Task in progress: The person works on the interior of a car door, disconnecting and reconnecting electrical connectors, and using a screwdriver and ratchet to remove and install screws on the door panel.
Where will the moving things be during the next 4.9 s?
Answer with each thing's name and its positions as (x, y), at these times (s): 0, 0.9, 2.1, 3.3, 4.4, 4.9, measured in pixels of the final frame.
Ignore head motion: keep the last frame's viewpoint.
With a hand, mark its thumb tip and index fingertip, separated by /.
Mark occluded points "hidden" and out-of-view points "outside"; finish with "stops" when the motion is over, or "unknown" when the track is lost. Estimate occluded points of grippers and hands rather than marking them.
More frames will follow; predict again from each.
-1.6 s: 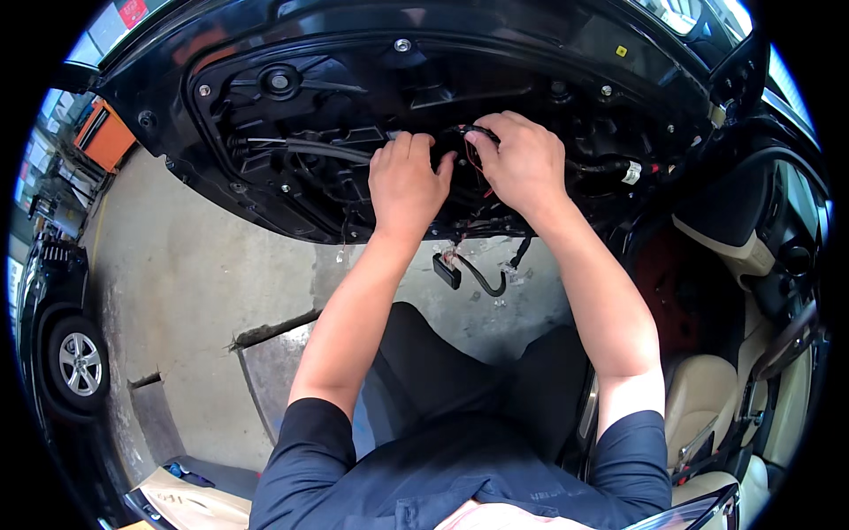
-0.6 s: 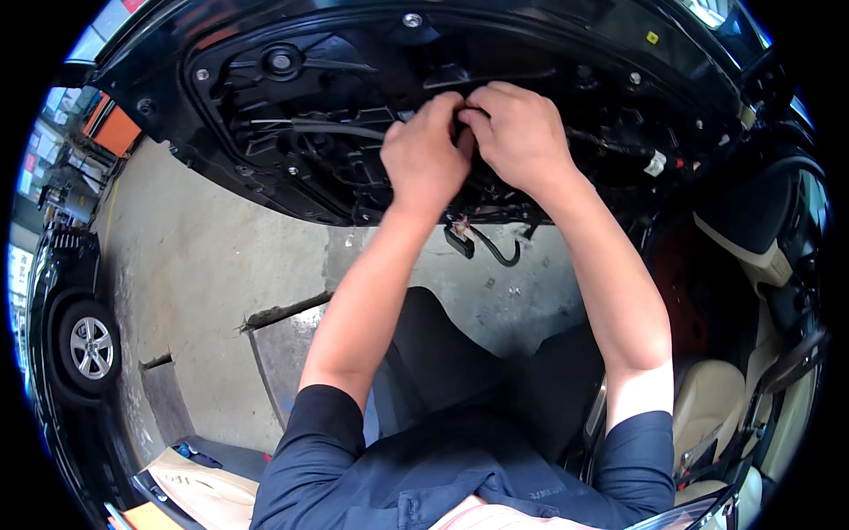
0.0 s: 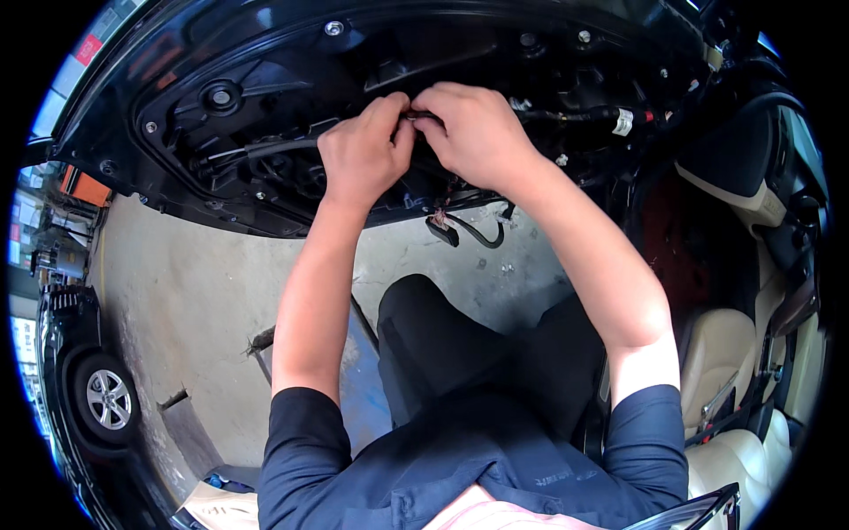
door wiring harness with connectors: (417, 115) (429, 111) (467, 157) stops
pair of gray door latch cables: (281, 147) (281, 147) (396, 171) (371, 171) (356, 176) (346, 172)
left hand: (405, 120)/(403, 105) (423, 129)/(405, 114) (493, 229)/(496, 214) (490, 236)/(489, 225) (493, 234)/(488, 226) (492, 229)/(481, 220)
right hand: (424, 121)/(426, 116) (434, 116)/(431, 107) (490, 238)/(479, 220) (505, 206)/(482, 235) (503, 198)/(486, 229) (507, 199)/(484, 211)

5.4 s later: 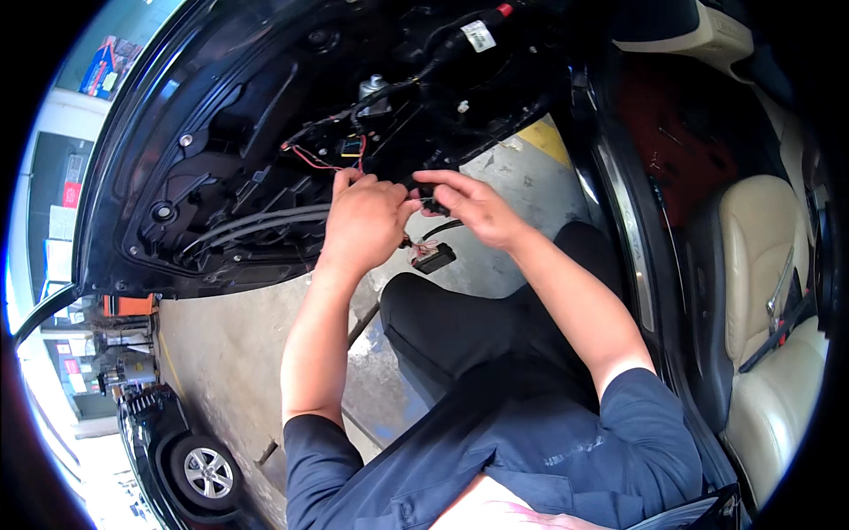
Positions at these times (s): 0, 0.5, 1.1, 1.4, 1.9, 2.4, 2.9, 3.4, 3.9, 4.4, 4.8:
door wiring harness with connectors: (349, 162) (349, 162) (349, 162) (349, 162) (349, 162) (349, 162) (368, 150) (376, 134) (332, 140) (331, 120) (347, 116)
small black plastic module: (431, 200) (434, 208) (629, 178) (662, 141) hidden hidden hidden hidden hidden hidden hidden
pair of gray door latch cables: (279, 217) (283, 221) (261, 198) (272, 190) (272, 190) (272, 190) (288, 201) (263, 243) (267, 226) stops
left hand: (418, 200)/(399, 205) (420, 208)/(415, 204) (381, 215)/(381, 194) (354, 231)/(344, 215) (352, 234)/(338, 222) (313, 190)/(305, 187) (305, 209)/(299, 195) (312, 233)/(305, 228) (360, 194)/(336, 182) stops
right hand: (436, 191)/(416, 177) (432, 195)/(418, 179) (640, 159)/(620, 167) (670, 147)/(653, 151) (597, 171)/(586, 161) (393, 171)/(391, 153) (388, 183)/(380, 178) (392, 167)/(388, 149) (313, 148)/(291, 132) (296, 144)/(289, 137) (283, 139)/(280, 131)

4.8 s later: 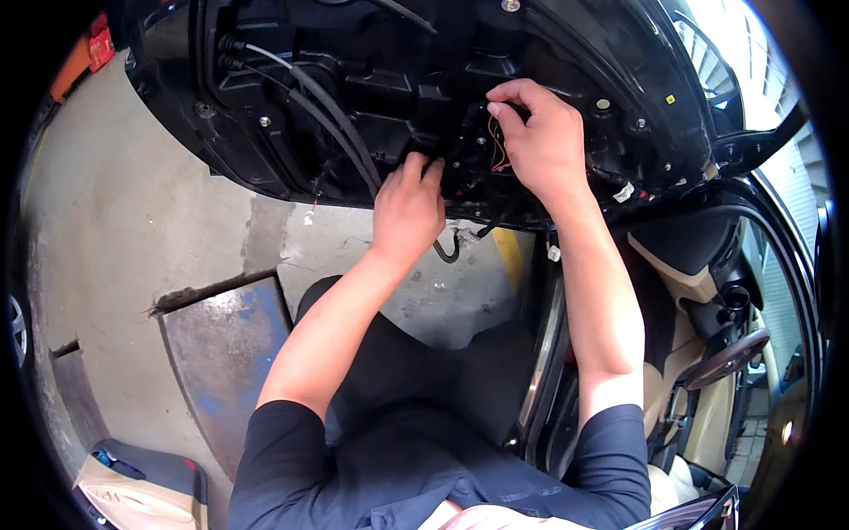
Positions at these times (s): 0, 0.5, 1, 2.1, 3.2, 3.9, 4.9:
door wiring harness with connectors: (496, 130) (484, 135) (502, 180) (437, 243) (504, 246) stops
black-handled socket screwdriver: hidden hidden hidden hidden (625, 445) hidden (590, 296)
left hand: (434, 191)/(438, 162) (440, 192)/(442, 160) (434, 194)/(439, 160) (315, 216)/(322, 192) (398, 190)/(384, 175) (409, 221)/(410, 212) (445, 232)/(449, 218)
right hand: (496, 104)/(497, 94) (482, 107)/(471, 99) (495, 183)/(502, 174) (378, 277)/(379, 263) (600, 440)/(600, 438) (584, 289)/(587, 290) (569, 324)/(551, 308)

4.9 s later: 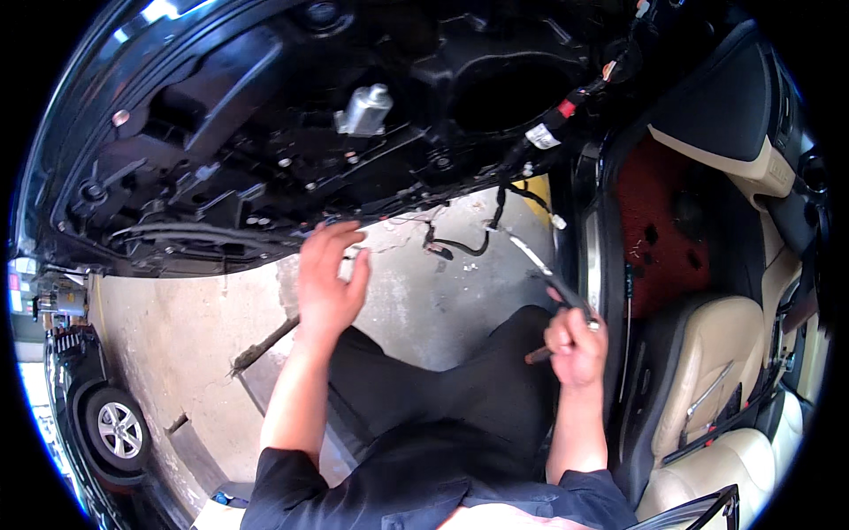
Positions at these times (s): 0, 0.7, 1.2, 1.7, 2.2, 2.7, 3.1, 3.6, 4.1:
black-handled socket screwdriver: (557, 285) (406, 240) (399, 236) (401, 234) (400, 234) (400, 235) (401, 236) (406, 234) (411, 236)
dark tool with orange-tipped handle: (539, 355) hidden hidden (369, 312) (364, 320) (353, 322) (358, 322) (363, 322) (505, 277)
left hand: (362, 253)/(360, 237) (370, 181)/(385, 168) (373, 176)/(386, 159) (371, 174)/(388, 159) (384, 197)/(395, 167) (394, 209)/(398, 172) (394, 210)/(406, 186) (394, 212)/(412, 189) (400, 217)/(414, 192)
right hand: (581, 307)/(560, 285) (389, 268)/(413, 238) (378, 267)/(404, 239) (374, 281)/(374, 255) (386, 284)/(389, 267) (385, 281)/(389, 268) (410, 281)/(411, 265) (408, 278)/(415, 263) (422, 276)/(428, 259)

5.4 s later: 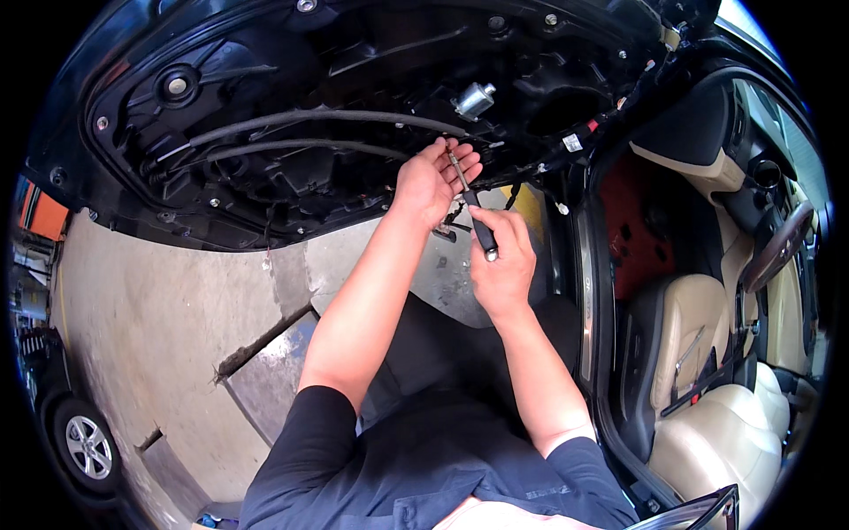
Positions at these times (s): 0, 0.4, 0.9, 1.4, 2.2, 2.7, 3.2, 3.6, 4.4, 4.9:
black-handled socket screwdriver: (474, 208) (484, 234) (445, 200) (436, 197) (439, 198) (451, 194) (443, 190) (443, 192) (448, 205) (441, 201)
small metal screw: (447, 146) (432, 157) hidden hidden hidden hidden hidden hidden hidden hidden
left hand: (439, 141)/(456, 144) (425, 162)/(440, 162) (394, 156)/(413, 162) (413, 162)/(435, 167) (425, 162)/(440, 177) (435, 160)/(454, 175) (431, 161)/(452, 177) (431, 163)/(452, 180) (448, 174)/(455, 185) (435, 171)/(455, 178)
right hand: (480, 239)/(478, 213) (487, 263)/(489, 237) (445, 227)/(450, 191) (441, 215)/(432, 181) (428, 231)/(439, 194) (445, 228)/(463, 186) (456, 236)/(456, 167) (433, 235)/(467, 175) (448, 233)/(472, 157) (434, 231)/(469, 185)

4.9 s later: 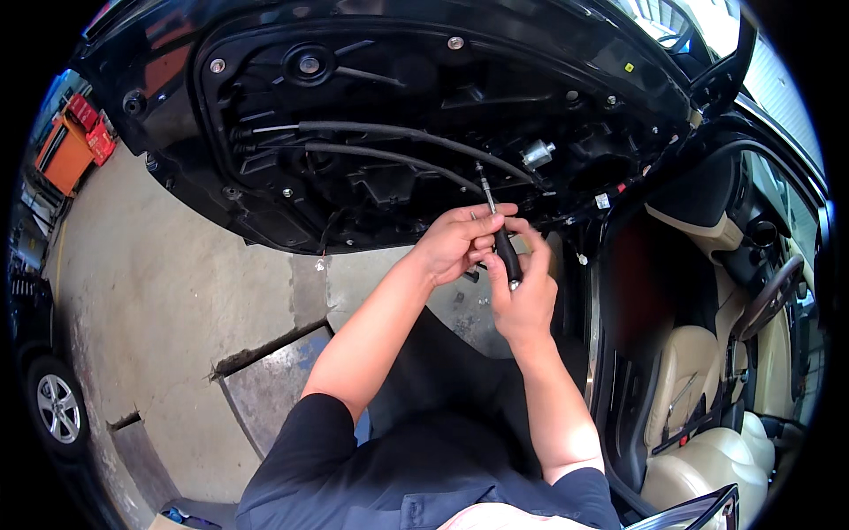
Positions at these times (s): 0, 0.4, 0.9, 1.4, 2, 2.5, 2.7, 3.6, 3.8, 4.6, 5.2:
black-handled socket screwdriver: (501, 236) (509, 234) (512, 241) (531, 278) (485, 250) (482, 252) (482, 253) (483, 248) (464, 231) (478, 254) (484, 258)
dark tool with orange-tipped handle: hidden hidden hidden hidden hidden hidden hidden (449, 315) (528, 295) hidden hidden
left hand: (501, 209)/(514, 219) (483, 183)/(470, 186) (475, 170)/(486, 178) (483, 172)/(493, 185) (463, 209)/(470, 208) (462, 211)/(469, 210) (462, 211)/(468, 210) (473, 226)/(470, 242) (468, 220)/(469, 240) (482, 228)/(478, 242) (491, 234)/(486, 244)
right hand: (493, 261)/(528, 226) (508, 257)/(513, 231) (515, 277)/(512, 255) (528, 305)/(546, 282) (480, 266)/(489, 249) (479, 267)/(488, 250) (478, 267)/(488, 251) (472, 265)/(481, 239) (464, 286)/(477, 236) (474, 280)/(474, 260) (480, 281)/(506, 244)

